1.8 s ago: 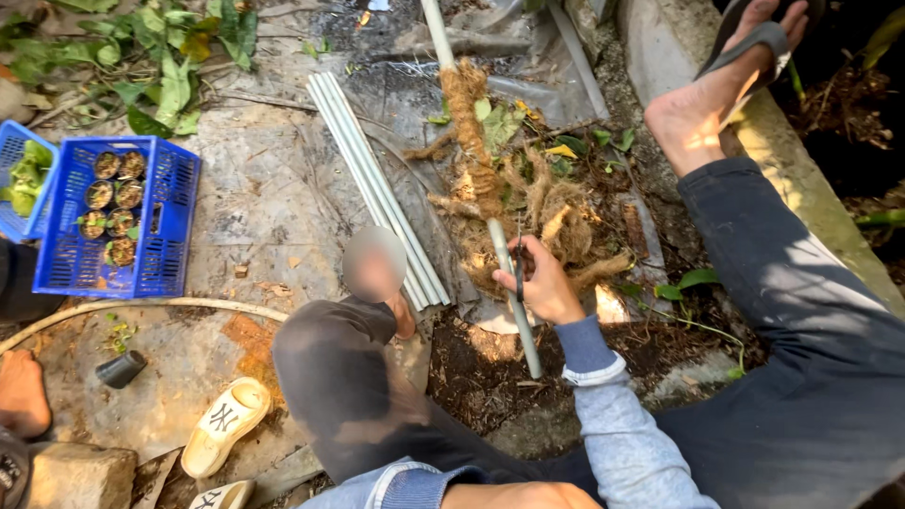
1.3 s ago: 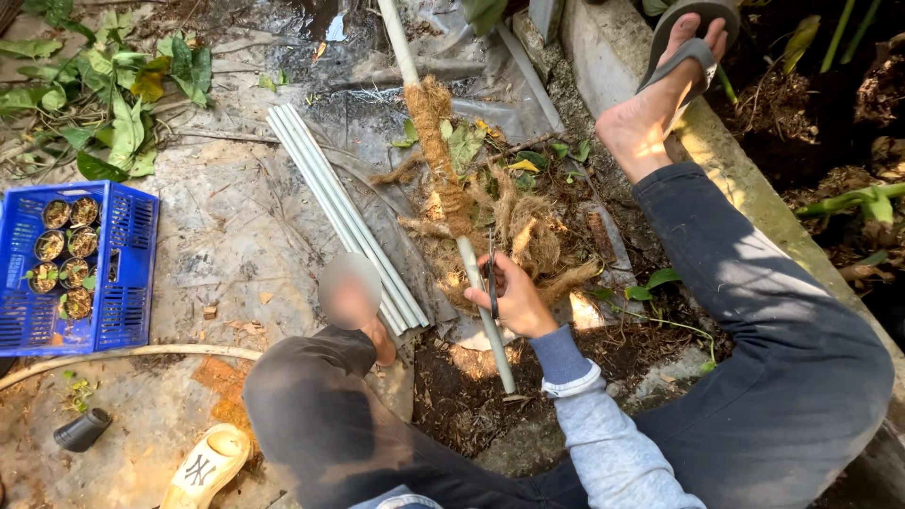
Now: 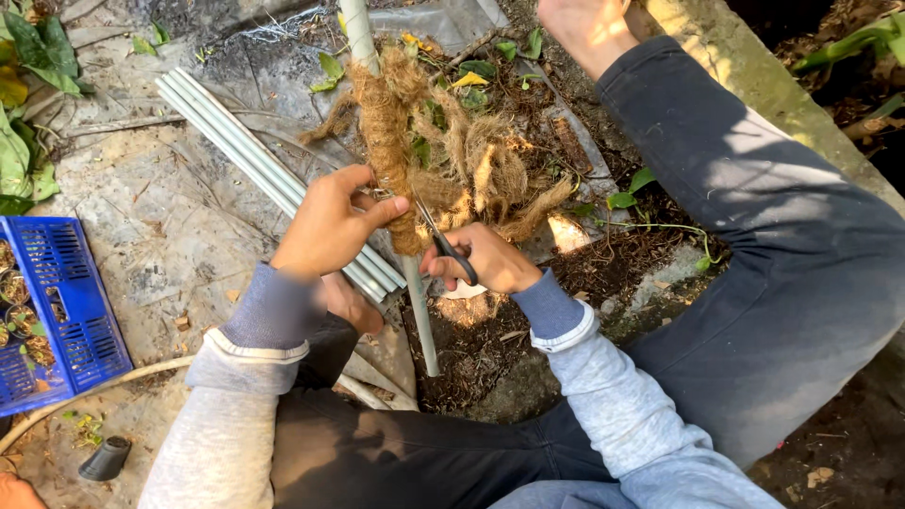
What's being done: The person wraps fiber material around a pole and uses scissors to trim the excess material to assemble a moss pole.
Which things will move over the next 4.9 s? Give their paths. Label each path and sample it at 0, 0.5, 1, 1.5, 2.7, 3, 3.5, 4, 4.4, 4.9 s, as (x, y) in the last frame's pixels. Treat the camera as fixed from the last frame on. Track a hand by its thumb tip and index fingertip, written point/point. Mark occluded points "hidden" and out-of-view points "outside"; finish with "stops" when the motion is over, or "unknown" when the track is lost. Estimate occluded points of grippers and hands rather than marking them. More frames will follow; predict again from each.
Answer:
gray pole wrapped in coir fiber: (386, 141) (389, 149) (443, 172) (442, 169) (447, 184) (452, 180) (452, 172) (464, 180) (464, 189) (483, 189)
black-handled scissors: (441, 240) (469, 215) (479, 203) (503, 191) (589, 144) (513, 189) (497, 203) (508, 192) (538, 176) (644, 36)
left hand: (403, 202)/(373, 201) (411, 210)/(380, 207) (441, 244)/(417, 224) (443, 244)/(419, 226) (439, 253)/(417, 229) (442, 252)/(418, 228) (444, 249)/(418, 225) (448, 255)/(423, 229) (446, 258)/(423, 222) (457, 252)/(441, 215)
right hand: (432, 267)/(431, 270) (441, 230)/(455, 225) (457, 223)/(460, 229) (488, 201)/(477, 222) (571, 152)/(544, 166) (500, 203)/(494, 213) (507, 225)/(482, 238) (534, 220)/(490, 231) (545, 202)/(511, 204) (562, 54)/(586, 26)

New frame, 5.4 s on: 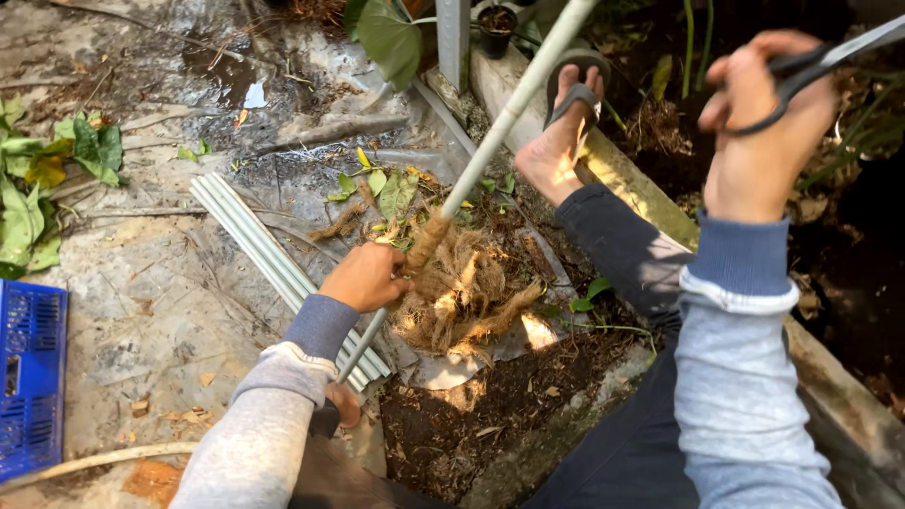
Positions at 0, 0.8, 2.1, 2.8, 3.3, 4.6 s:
gray pole wrapped in coir fiber: (428, 238) (350, 206) (368, 220) (376, 229) (379, 227) (324, 229)
black-handled scissors: (820, 61) (664, 177) (591, 214) (604, 168) (709, 160) (638, 200)
left hand: (413, 286)/(406, 270) (304, 233)/(310, 227) (319, 243)/(314, 247) (334, 253)/(323, 250) (333, 248)/(324, 243) (285, 247)/(292, 232)
right hand: (732, 62)/(745, 55) (606, 186)/(617, 180) (536, 219)/(555, 197) (550, 170)/(565, 163) (637, 154)/(667, 151) (581, 208)/(605, 165)

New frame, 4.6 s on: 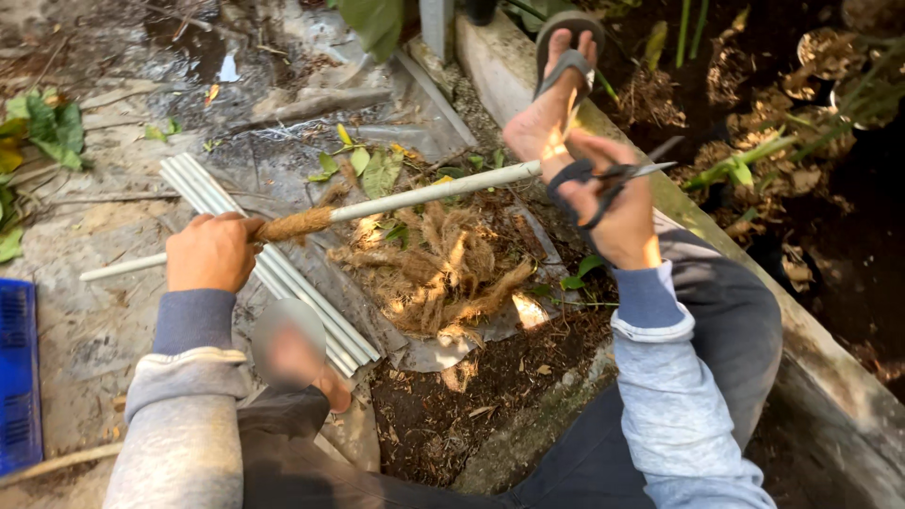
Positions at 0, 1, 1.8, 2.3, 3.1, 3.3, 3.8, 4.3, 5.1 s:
gray pole wrapped in coir fiber: (297, 223) (287, 223) (224, 174) (262, 167) (262, 193) (263, 194) (270, 195) (271, 199) (368, 131)
black-handled scissors: (619, 175) (697, 168) (455, 261) (448, 200) (451, 278) (448, 279) (437, 219) (424, 219) (441, 242)
left hand: (256, 244)/(263, 228) (239, 244)/(249, 231) (190, 218)/(187, 208) (214, 204)/(210, 191) (221, 210)/(224, 199) (222, 210)/(225, 200) (228, 210)/(232, 199) (235, 213)/(239, 204) (353, 198)/(336, 169)
right hand: (562, 187)/(584, 141) (657, 151)/(653, 156) (435, 279)/(450, 251) (435, 234)/(461, 193) (438, 304)/(462, 289) (439, 306)/(462, 275) (431, 259)/(448, 209) (423, 247)/(440, 219) (423, 270)/(424, 267)

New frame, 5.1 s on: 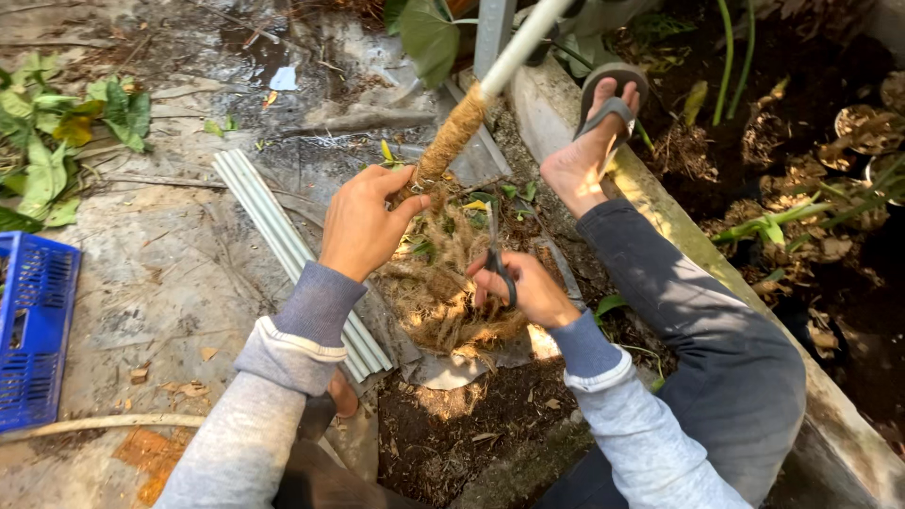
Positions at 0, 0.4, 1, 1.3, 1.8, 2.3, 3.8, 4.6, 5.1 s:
gray pole wrapped in coir fiber: (447, 141) (488, 162) (490, 189) (495, 187) (482, 169) (508, 218) (402, 171) (405, 173) (435, 165)
black-handled scissors: (495, 254) (452, 243) (477, 249) (474, 254) (521, 237) (556, 210) (465, 300) (463, 303) (477, 285)
left hand: (424, 201)/(410, 172) (451, 215)/(444, 182) (443, 216)/(442, 190) (446, 215)/(446, 192) (440, 204)/(444, 185) (484, 256)/(487, 233) (412, 184)/(409, 174) (415, 190)/(414, 179) (447, 228)/(438, 195)
right hand: (477, 278)/(472, 277) (471, 242)/(425, 274) (484, 255)/(453, 280) (472, 260)/(453, 280) (495, 239)/(486, 244) (522, 216)/(523, 207) (476, 317)/(461, 336) (456, 325)/(455, 331) (460, 314)/(471, 314)

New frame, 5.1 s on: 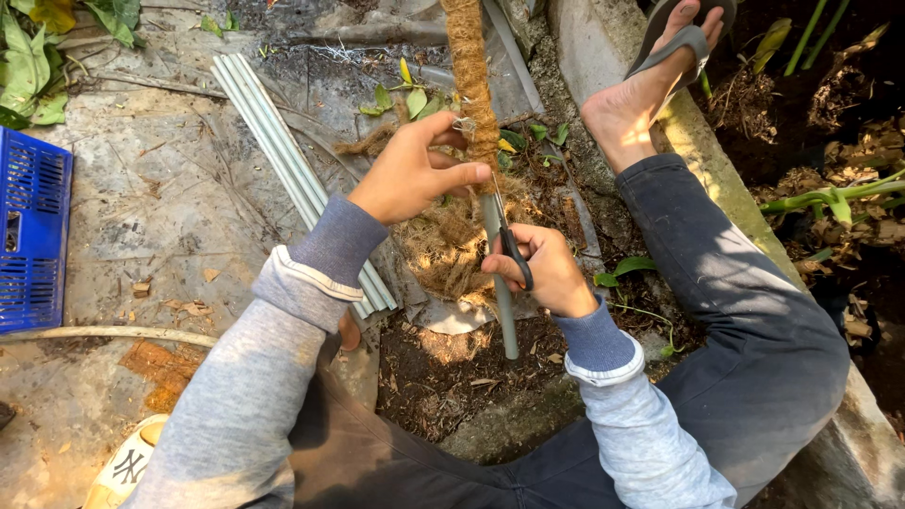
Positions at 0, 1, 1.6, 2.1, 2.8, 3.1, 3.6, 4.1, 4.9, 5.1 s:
gray pole wrapped in coir fiber: (474, 85) (468, 79) (483, 84) (469, 75) (480, 79) (478, 85) (484, 87) (502, 90) (523, 92) (494, 91)
left hand: (481, 165)/(473, 123) (474, 145)/(469, 107) (481, 161)/(475, 131) (475, 148)/(471, 123) (482, 154)/(479, 144) (483, 153)/(473, 136) (493, 196)/(476, 157) (492, 189)/(476, 129) (486, 184)/(483, 131) (486, 165)/(485, 137)
right hand: (483, 264)/(495, 264) (523, 269)/(502, 277) (501, 265)/(503, 271) (482, 256)/(509, 254) (518, 258)/(502, 266) (476, 265)/(503, 264) (485, 267)/(515, 259) (553, 251)/(511, 271) (495, 259)/(499, 265) (496, 263)/(501, 265)

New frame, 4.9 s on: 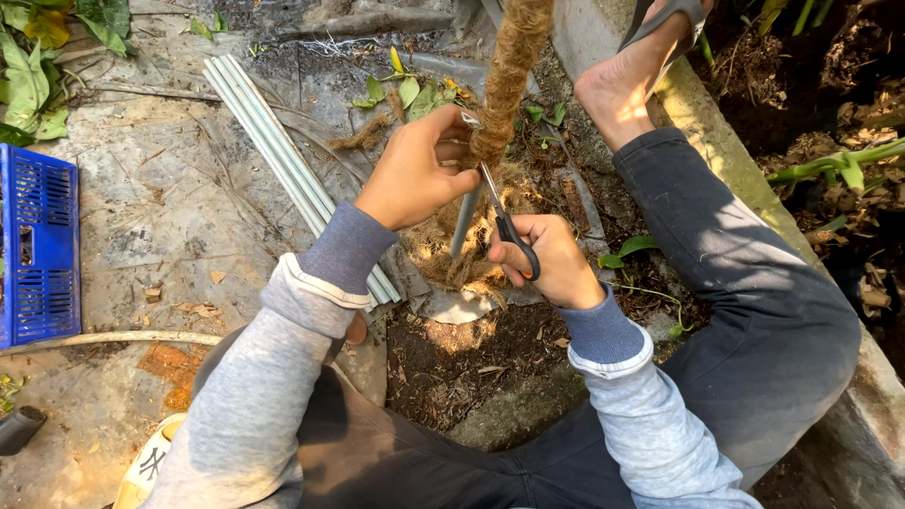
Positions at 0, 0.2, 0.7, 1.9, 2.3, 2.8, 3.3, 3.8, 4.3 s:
gray pole wrapped in coir fiber: (509, 73) (479, 75) (465, 85) (466, 86) (476, 91) (465, 86) (420, 72) (418, 87) (409, 108)
left hand: (476, 173)/(471, 118) (475, 153)/(474, 124) (467, 136)/(467, 122) (473, 144)/(464, 136) (478, 157)/(469, 148) (477, 148)/(460, 128) (458, 139)/(448, 109) (479, 134)/(459, 116) (480, 137)/(458, 119)
right hand: (489, 250)/(495, 255) (491, 254)/(498, 255) (522, 252)/(503, 264) (486, 249)/(496, 257) (535, 239)/(512, 258) (473, 236)/(510, 235) (471, 235)/(515, 235) (471, 240)/(516, 241) (474, 233)/(520, 236)

